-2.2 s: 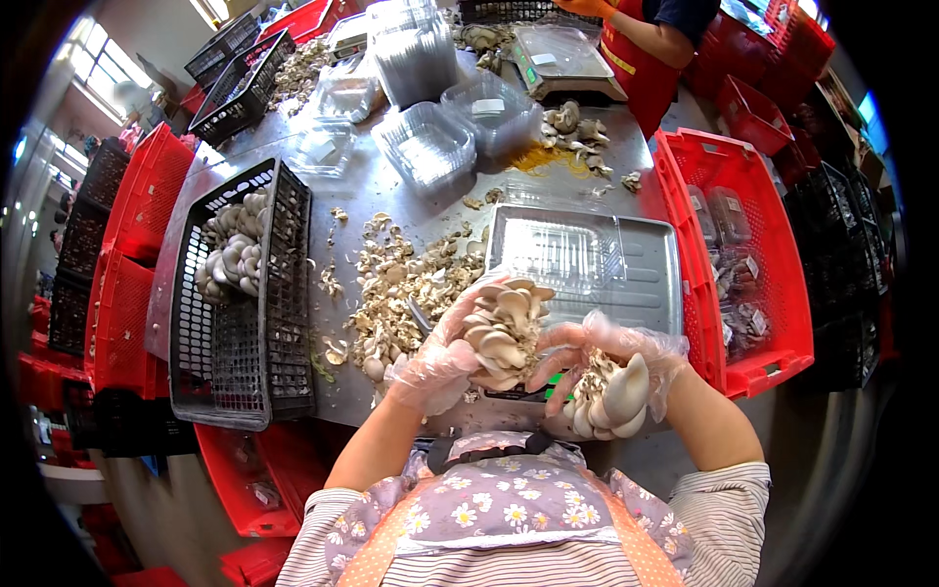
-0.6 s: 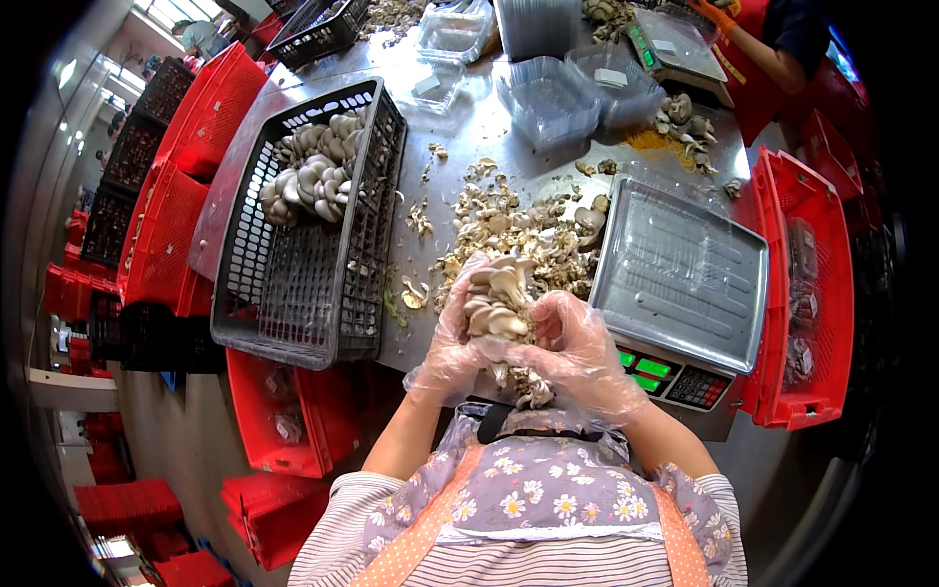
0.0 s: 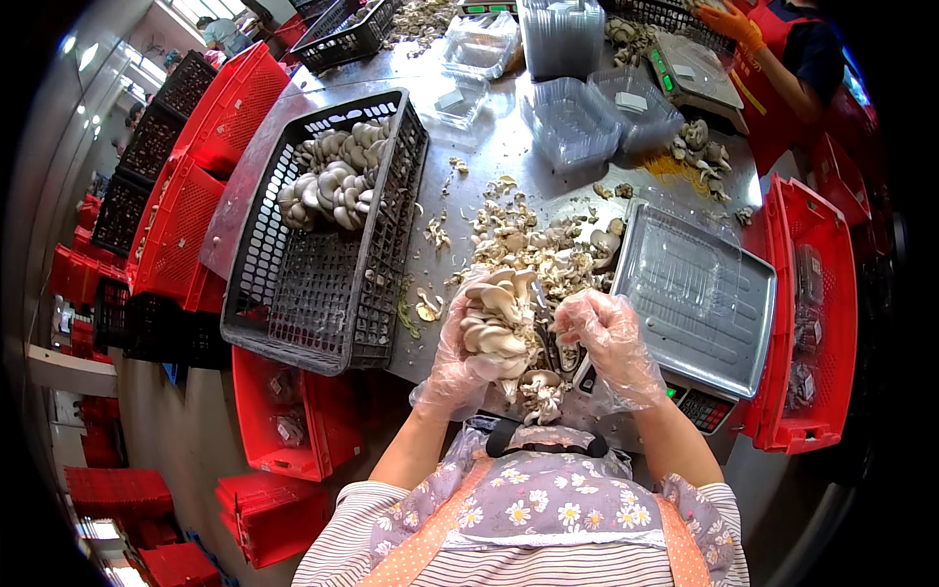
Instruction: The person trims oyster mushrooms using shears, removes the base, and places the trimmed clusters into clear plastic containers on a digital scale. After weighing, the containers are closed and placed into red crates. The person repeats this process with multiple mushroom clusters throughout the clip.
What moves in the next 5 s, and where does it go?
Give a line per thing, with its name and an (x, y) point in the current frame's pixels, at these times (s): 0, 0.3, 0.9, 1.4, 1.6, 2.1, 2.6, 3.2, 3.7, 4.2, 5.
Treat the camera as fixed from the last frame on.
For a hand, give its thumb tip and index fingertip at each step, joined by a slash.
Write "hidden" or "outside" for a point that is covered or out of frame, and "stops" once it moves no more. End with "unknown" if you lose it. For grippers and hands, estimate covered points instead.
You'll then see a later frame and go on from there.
large oyster mushroom cluster: (500, 321) (510, 319) (518, 323) (522, 329) (526, 324) (522, 324) (508, 325) (505, 332) (512, 338) (509, 320) (637, 240)
left hand: (510, 365)/(482, 278) (536, 370)/(498, 279) (545, 370)/(508, 280) (549, 365)/(507, 275) (553, 364)/(511, 274) (556, 361)/(512, 272) (515, 357)/(497, 277) (493, 364)/(498, 290) (488, 359)/(514, 308) (478, 343)/(511, 290) (639, 262)/(629, 191)
right hand: (562, 308)/(560, 312) (537, 340)/(545, 324) (549, 333)/(546, 313) (555, 313)/(542, 289) (560, 316)/(544, 296) (570, 298)/(573, 287) (561, 311)/(565, 306) (541, 336)/(519, 308) (551, 351)/(547, 339) (550, 352)/(552, 343) (660, 355)/(664, 326)

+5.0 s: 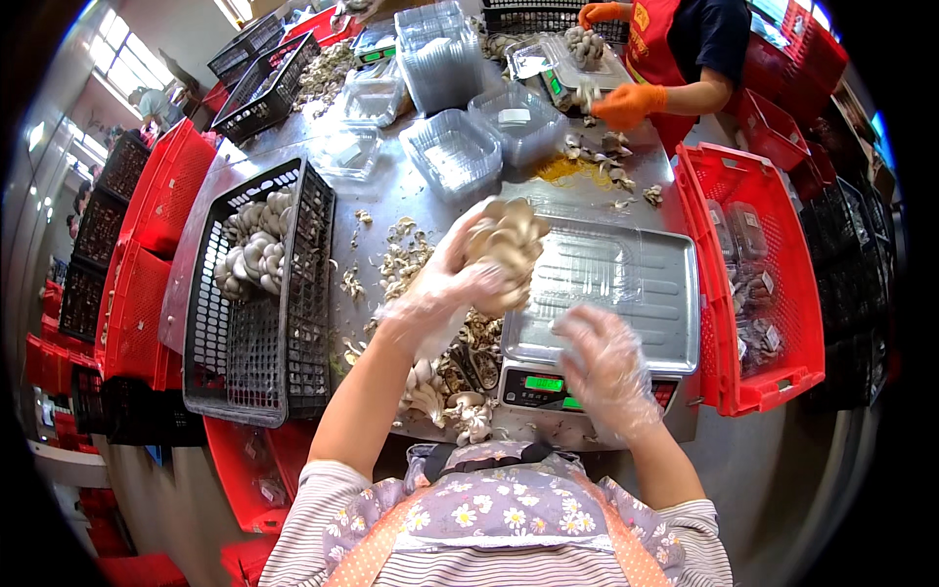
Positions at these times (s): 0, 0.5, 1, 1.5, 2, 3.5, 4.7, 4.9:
large oyster mushroom cluster: (505, 254) (585, 281) stops
tan long-stemmed oyster mushroom cluster: (424, 393) (424, 393) (424, 393) (404, 387) (408, 387) (462, 395) (636, 280) (636, 280)
left hand: (501, 276)/(497, 208) (583, 306)/(602, 256) (401, 326)/(397, 311) (431, 404)/(399, 393) (436, 408)/(432, 406) (433, 425)/(453, 411) (437, 408)/(431, 415) (434, 412)/(432, 403)
right hand: (569, 356)/(565, 327) (623, 327)/(621, 319) (526, 394)/(519, 370) (433, 393)/(411, 370) (441, 390)/(439, 386) (470, 423)/(474, 351) (659, 298)/(676, 233) (631, 338)/(634, 308)

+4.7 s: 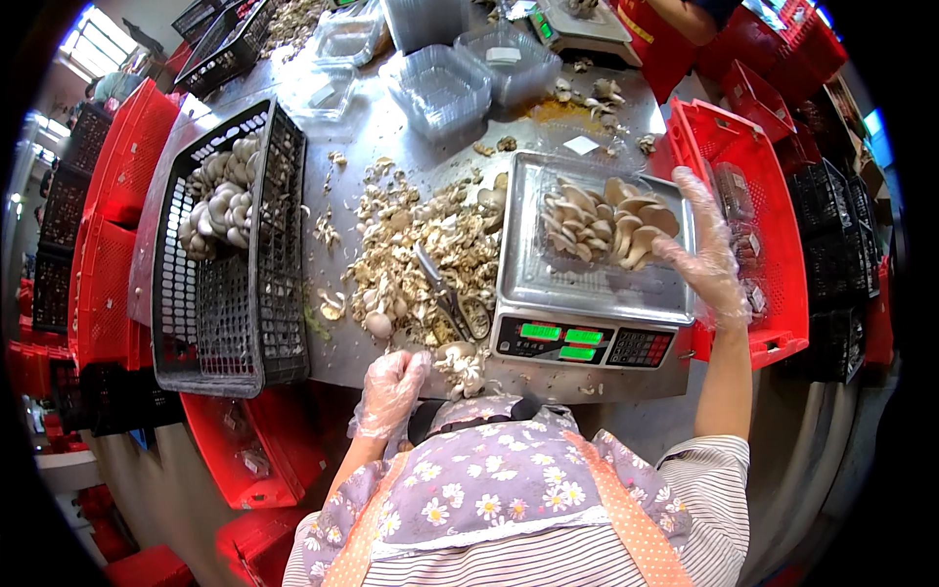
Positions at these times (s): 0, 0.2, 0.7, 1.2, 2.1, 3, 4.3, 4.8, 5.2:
small gray oyster mushroom cluster: (462, 367) (462, 367) (463, 368) (463, 360) (456, 341) (472, 336) (483, 323) (495, 328) (502, 329)
left hand: (423, 362)/(417, 370) (419, 366)/(416, 357) (435, 355)/(443, 348) (440, 354)/(448, 338) (436, 335)/(434, 326) (456, 338)/(459, 320) (463, 331)/(457, 288) (471, 327)/(477, 309) (479, 334)/(484, 311)
right hand: (660, 243)/(679, 178) (634, 283)/(637, 252) (472, 393)/(474, 354) (471, 370)/(476, 334) (452, 388)/(453, 308) (458, 366)/(463, 312) (502, 302)/(480, 303) (500, 315)/(486, 301) (501, 316)/(486, 310)

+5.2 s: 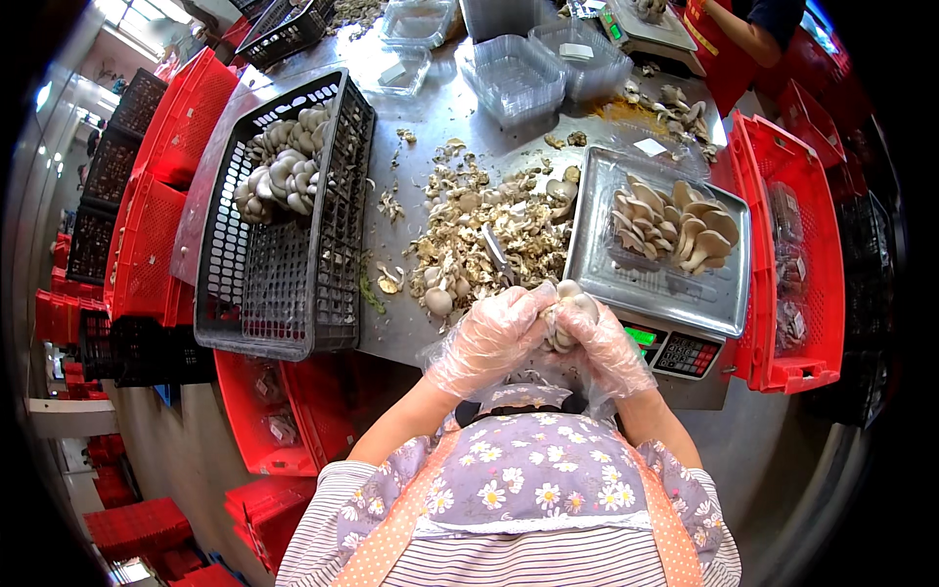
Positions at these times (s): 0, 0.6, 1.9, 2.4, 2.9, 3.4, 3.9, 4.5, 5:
large oyster mushroom cluster: (646, 220) (646, 220) (646, 220) (646, 220) (654, 234) (652, 256) (651, 272) (648, 272) (642, 257)
small gray oyster mushroom cluster: (566, 317) (561, 324) (584, 358) (740, 218) (672, 169) (646, 199) (648, 216) (636, 208) (659, 327)
left hand: (542, 321)/(550, 297) (530, 314)/(533, 304) (531, 326)/(536, 311) (648, 225)/(648, 183) (665, 261)/(656, 216) (661, 279)/(660, 235) (656, 333)/(666, 252) (647, 312)/(663, 250) (662, 245)/(645, 237)
right hand: (569, 304)/(552, 297) (579, 296)/(553, 302) (594, 347)/(572, 342) (742, 226)/(729, 188) (681, 162)/(668, 151) (651, 206)/(633, 181) (653, 221)/(647, 194) (650, 216)/(639, 180) (665, 343)/(663, 290)

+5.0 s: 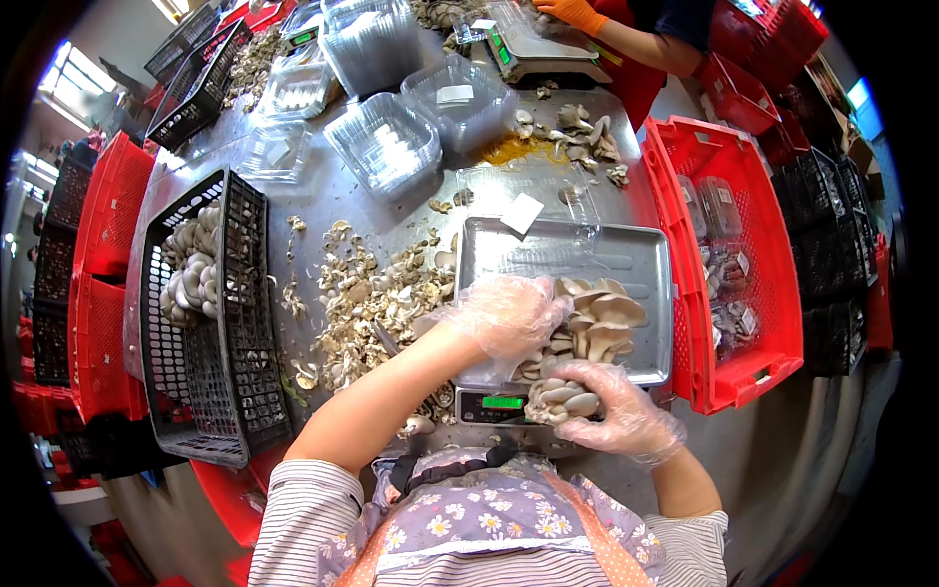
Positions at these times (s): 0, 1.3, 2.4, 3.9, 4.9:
large oyster mushroom cluster: (540, 326) (539, 334) (526, 338) (515, 334) (526, 312)
small gray oyster mushroom cluster: (562, 401) (556, 252) (551, 296) (552, 311) (566, 297)
tan long-stemmed oyster mushroom cluster: (605, 318) (605, 318) (605, 318) (605, 318) (624, 339)
clear plastic clamshell container with label: (565, 318) (565, 318) (565, 318) (550, 331) (570, 323)
left hand: (558, 313)/(542, 303) (555, 326)/(549, 325) (514, 317)/(511, 274) (481, 264)/(484, 246) (518, 287)/(523, 260)
right hand: (561, 429)/(556, 373) (562, 254)/(547, 231) (550, 282)/(531, 261) (585, 327)/(608, 269) (648, 314)/(638, 287)

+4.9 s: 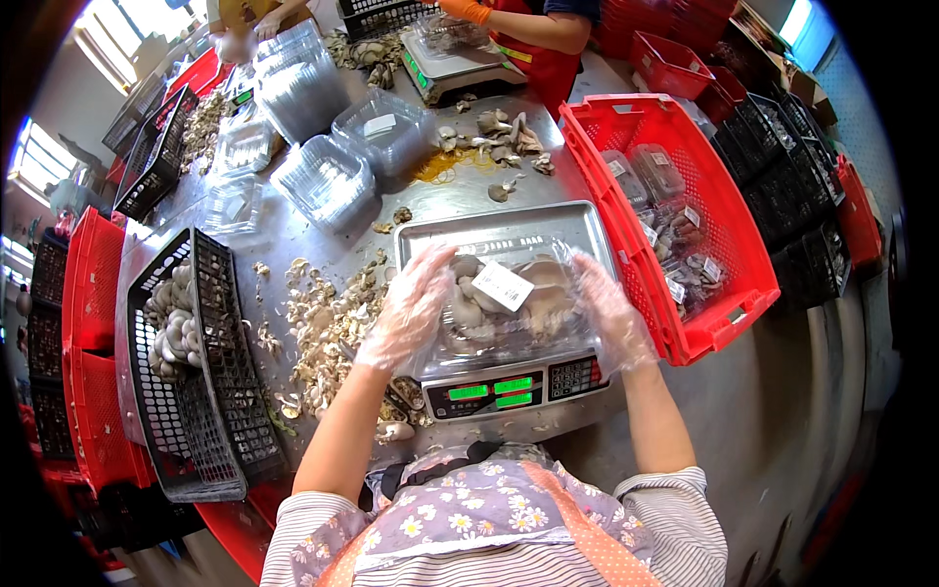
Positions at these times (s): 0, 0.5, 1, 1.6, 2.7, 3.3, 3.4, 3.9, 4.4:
large oyster mushroom cluster: (467, 302) (472, 304) (473, 303) (474, 312) (474, 323) (474, 323) (474, 323) (474, 323) (493, 365)
small gray oyster mushroom cluster: (499, 279) (505, 281) (507, 280) (504, 291) (453, 287) (453, 287) (453, 287) (453, 287) (475, 329)
tan long-stemmed oyster mushroom cluster: (546, 295) (552, 290) (551, 292) (545, 300) (446, 257) (446, 257) (446, 257) (446, 257) (469, 293)
clear plastic clamshell container with label: (506, 301) (512, 299) (511, 299) (509, 305) (459, 290) (459, 290) (459, 290) (459, 290) (480, 331)
yellow rubber band: hidden hidden hidden hidden hidden (449, 189) (412, 222) (423, 230) (468, 339)
left hand: (447, 278)/(452, 255) (455, 353)/(435, 295) (454, 352)/(441, 295) (441, 347)/(428, 319) (445, 348)/(444, 373) (396, 290)/(378, 265) (410, 231)/(391, 199) (366, 241)/(367, 253) (429, 352)/(415, 329)
right hand: (586, 278)/(574, 257) (594, 300)/(586, 277) (595, 280)/(578, 275) (577, 317)/(576, 303) (510, 209)/(518, 220) (443, 183)/(451, 188) (425, 216)/(433, 220) (457, 196)/(487, 219) (502, 304)/(522, 325)

